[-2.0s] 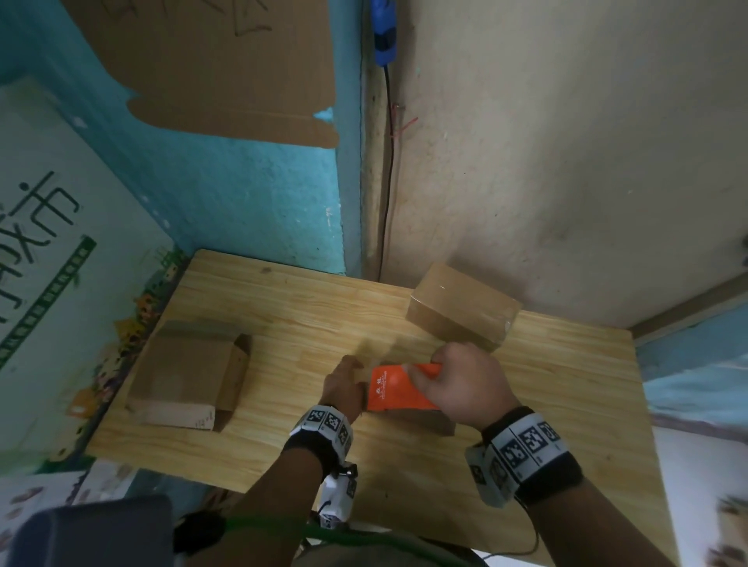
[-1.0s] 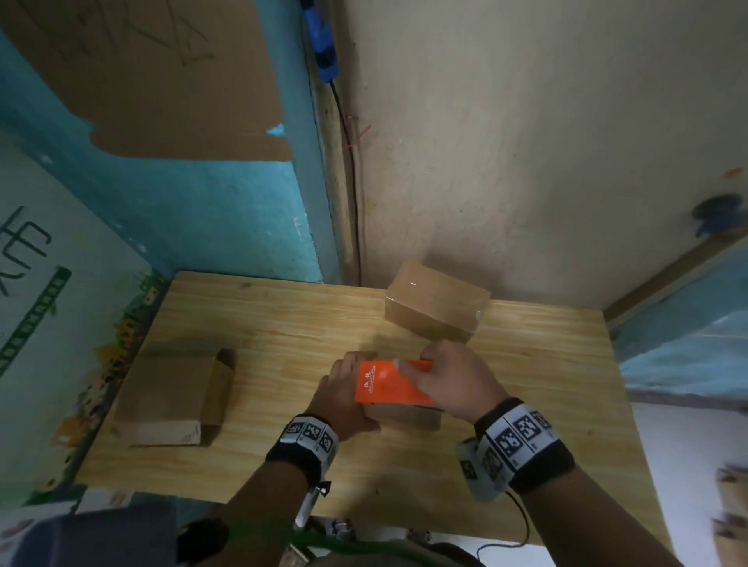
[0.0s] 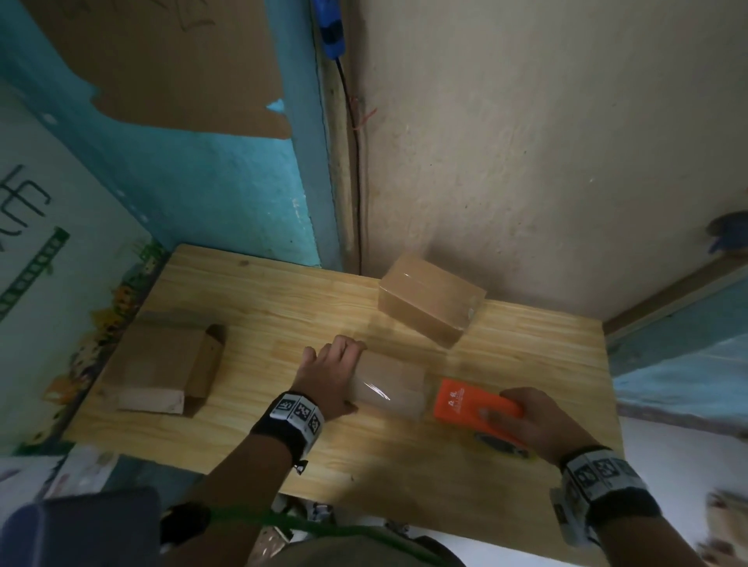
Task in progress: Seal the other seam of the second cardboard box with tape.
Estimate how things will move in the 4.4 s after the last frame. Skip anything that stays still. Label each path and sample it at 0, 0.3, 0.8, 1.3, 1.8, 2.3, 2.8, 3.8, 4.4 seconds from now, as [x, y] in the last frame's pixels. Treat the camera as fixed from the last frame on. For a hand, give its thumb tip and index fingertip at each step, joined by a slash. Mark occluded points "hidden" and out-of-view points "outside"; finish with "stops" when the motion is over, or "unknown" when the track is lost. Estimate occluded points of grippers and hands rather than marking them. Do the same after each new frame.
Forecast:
orange tape dispenser: [479, 412] [471, 409] [466, 409] [446, 399] [478, 385] [459, 391] [458, 399] [469, 441] [463, 451]
left hand: [358, 412]/[361, 345] [357, 411]/[361, 345] [357, 411]/[360, 344] [356, 409]/[364, 344] [392, 416]/[360, 348] [423, 342]/[430, 344] [409, 365]/[390, 333] [406, 335]/[390, 305] [403, 346]/[388, 327]
right hand: [476, 409]/[491, 422] [459, 399]/[482, 420] [452, 400]/[477, 410] [434, 380]/[468, 384] [479, 358]/[497, 406] [467, 372]/[477, 409] [465, 382]/[466, 418] [483, 415]/[479, 466] [476, 425]/[474, 474]

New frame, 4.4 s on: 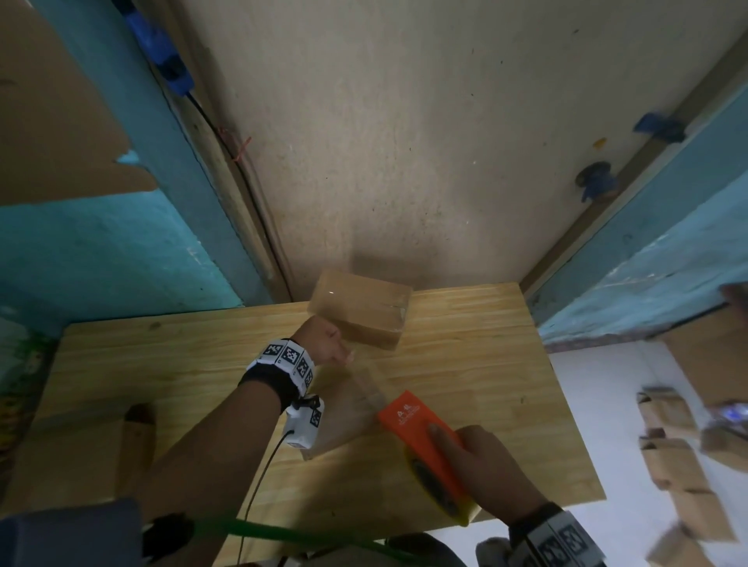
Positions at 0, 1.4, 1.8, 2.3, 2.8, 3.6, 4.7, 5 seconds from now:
orange tape dispenser: [428, 450] [411, 462] [399, 440] [406, 444] [410, 453] [398, 444] [396, 425] [397, 424]
small cardboard box: [344, 412] [341, 419] [340, 399] [336, 387] [338, 386] stops
left hand: [348, 364]/[326, 351] [343, 376]/[358, 382] [359, 429]/[344, 362] [355, 417]/[337, 352] [353, 418]/[337, 356] stops
right hand: [431, 424]/[444, 466] [414, 432]/[417, 465] [400, 411]/[407, 445] [411, 416]/[416, 449] [415, 421]/[424, 462] [402, 410]/[418, 440] [401, 401]/[418, 419] [402, 398]/[421, 415]

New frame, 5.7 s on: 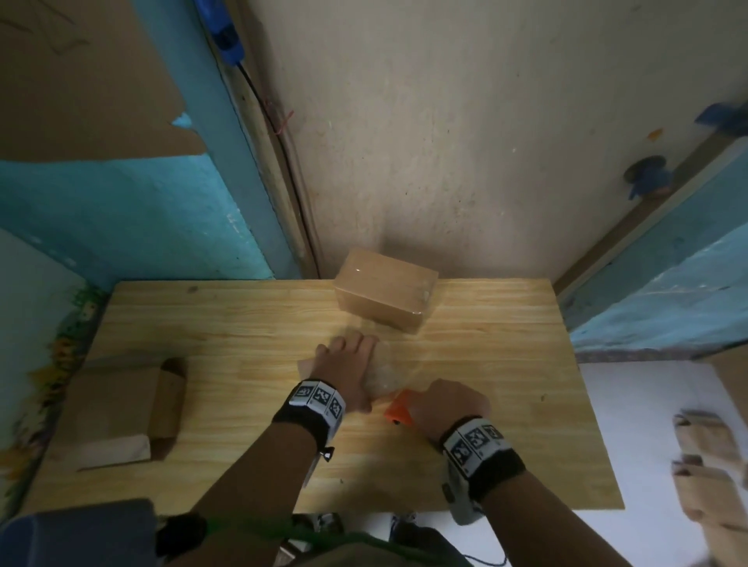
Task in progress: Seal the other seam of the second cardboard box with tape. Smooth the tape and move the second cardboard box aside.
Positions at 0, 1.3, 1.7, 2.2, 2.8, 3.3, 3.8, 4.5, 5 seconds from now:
orange tape dispenser: [401, 408] [476, 347] [476, 347] [476, 347] [476, 347] [476, 347] [476, 347] [461, 361] [452, 358]
small cardboard box: [367, 372] [360, 371] [361, 370] [361, 370] [362, 371] [361, 370] [361, 371] [343, 362] [330, 353]
left hand: [369, 411]/[375, 341] [371, 410]/[372, 340] [369, 410]/[372, 341] [371, 411]/[372, 342] [368, 410]/[369, 343] [369, 409]/[364, 344] [369, 410]/[365, 344] [366, 359]/[315, 326] [347, 334]/[296, 311]
right hand: [398, 403]/[422, 408] [375, 407]/[390, 341] [385, 417]/[386, 346] [394, 392]/[400, 393] [397, 382]/[404, 360] [399, 375]/[379, 324] [377, 385]/[367, 363] [438, 379]/[446, 367] [452, 399]/[469, 384]

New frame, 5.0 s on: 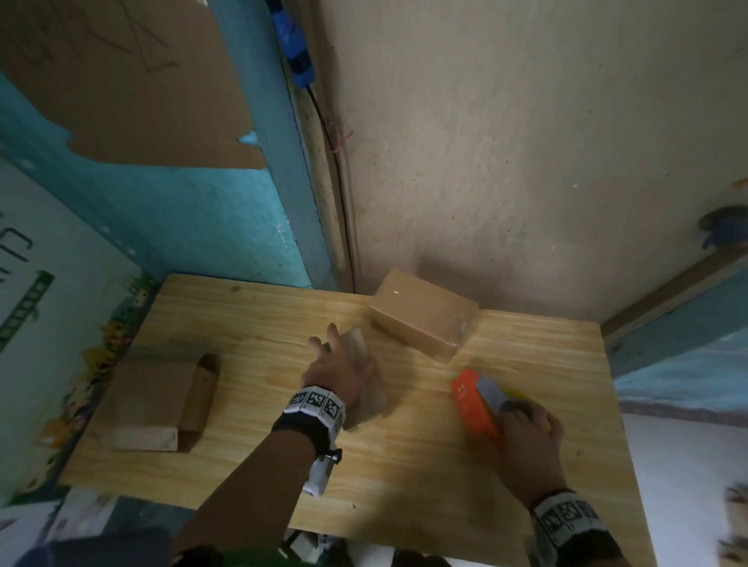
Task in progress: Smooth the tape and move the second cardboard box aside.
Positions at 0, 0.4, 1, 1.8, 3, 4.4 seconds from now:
orange tape dispenser: [489, 407] [443, 401] [399, 414] [406, 409] [422, 398] [410, 407]
small cardboard box: [360, 376] [352, 367] [352, 367] [352, 367] [352, 367] [350, 359]
left hand: [378, 356]/[330, 325] [378, 349]/[370, 342] [366, 412]/[384, 392] [367, 402]/[351, 381] [317, 417]/[320, 415] [388, 387]/[369, 343]
right hand: [479, 439]/[498, 425] [459, 386]/[472, 415] [427, 384]/[450, 409] [427, 377]/[452, 403] [429, 391]/[460, 402] [410, 398]/[432, 415]

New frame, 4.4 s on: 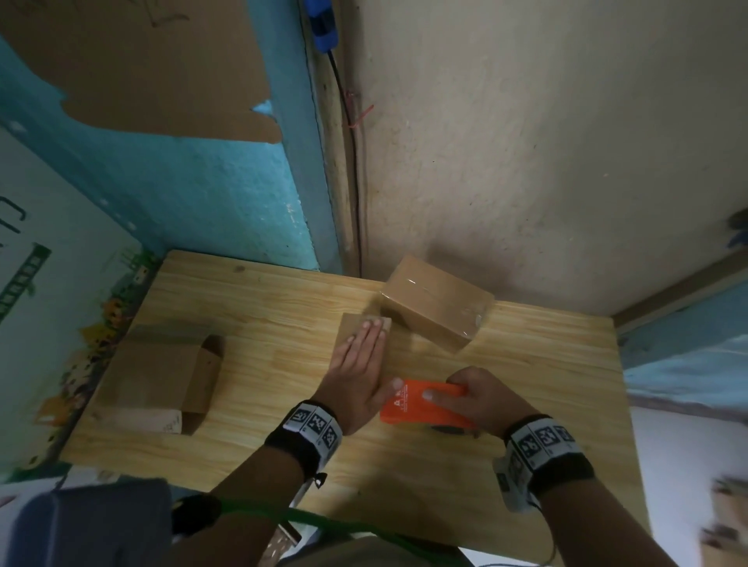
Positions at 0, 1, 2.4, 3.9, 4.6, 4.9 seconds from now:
orange tape dispenser: [428, 404] [444, 408] [473, 391] [488, 403] stops
small cardboard box: [363, 351] [363, 353] [362, 349] [361, 337] stops
left hand: [399, 378]/[380, 332] [400, 402]/[380, 328] [404, 388]/[382, 332] [346, 408]/[337, 400] [356, 382]/[360, 323] [344, 391]/[361, 323]
right hand: [422, 391]/[443, 408] [435, 394]/[465, 401] [457, 390]/[486, 405] [408, 393]/[402, 397] [390, 382]/[379, 313] [390, 361]/[376, 308]

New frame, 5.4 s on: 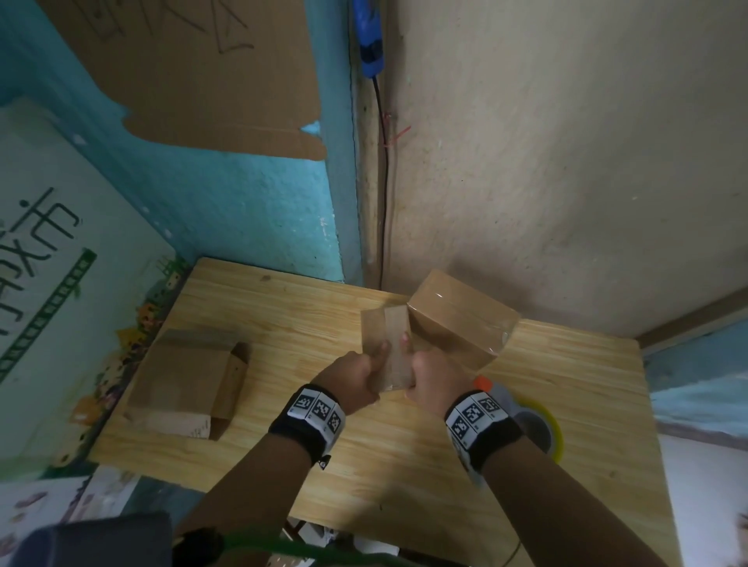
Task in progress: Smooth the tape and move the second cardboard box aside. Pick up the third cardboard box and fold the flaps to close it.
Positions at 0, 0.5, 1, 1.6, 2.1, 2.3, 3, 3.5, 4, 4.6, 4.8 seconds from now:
small cardboard box: [387, 347] [388, 346] [375, 355] [389, 371] [388, 379] [382, 377] [363, 332] [351, 332] [358, 335] stops
cardboard box with open flaps: [188, 386] [188, 386] [188, 386] [188, 386] [188, 386] [188, 386] [188, 386] [188, 386] [198, 387] [247, 397] [263, 414]
left hand: [383, 389]/[385, 348] [382, 388]/[387, 335] [403, 393]/[401, 404] [360, 359]/[370, 351] [354, 371]/[363, 367] [348, 368]/[359, 362] [330, 326]/[336, 333] [289, 350]/[293, 334] [203, 354]/[181, 325] [235, 355]/[215, 356] [264, 370]/[250, 383]
right hand: [405, 382]/[405, 337] [408, 374]/[404, 322] [402, 420]/[390, 339] [415, 412]/[420, 331] [391, 405]/[407, 372] [393, 390]/[402, 371] [377, 336]/[387, 327] [380, 321]/[381, 323] [272, 367]/[264, 371] [257, 377]/[293, 337] [276, 403]/[292, 379]

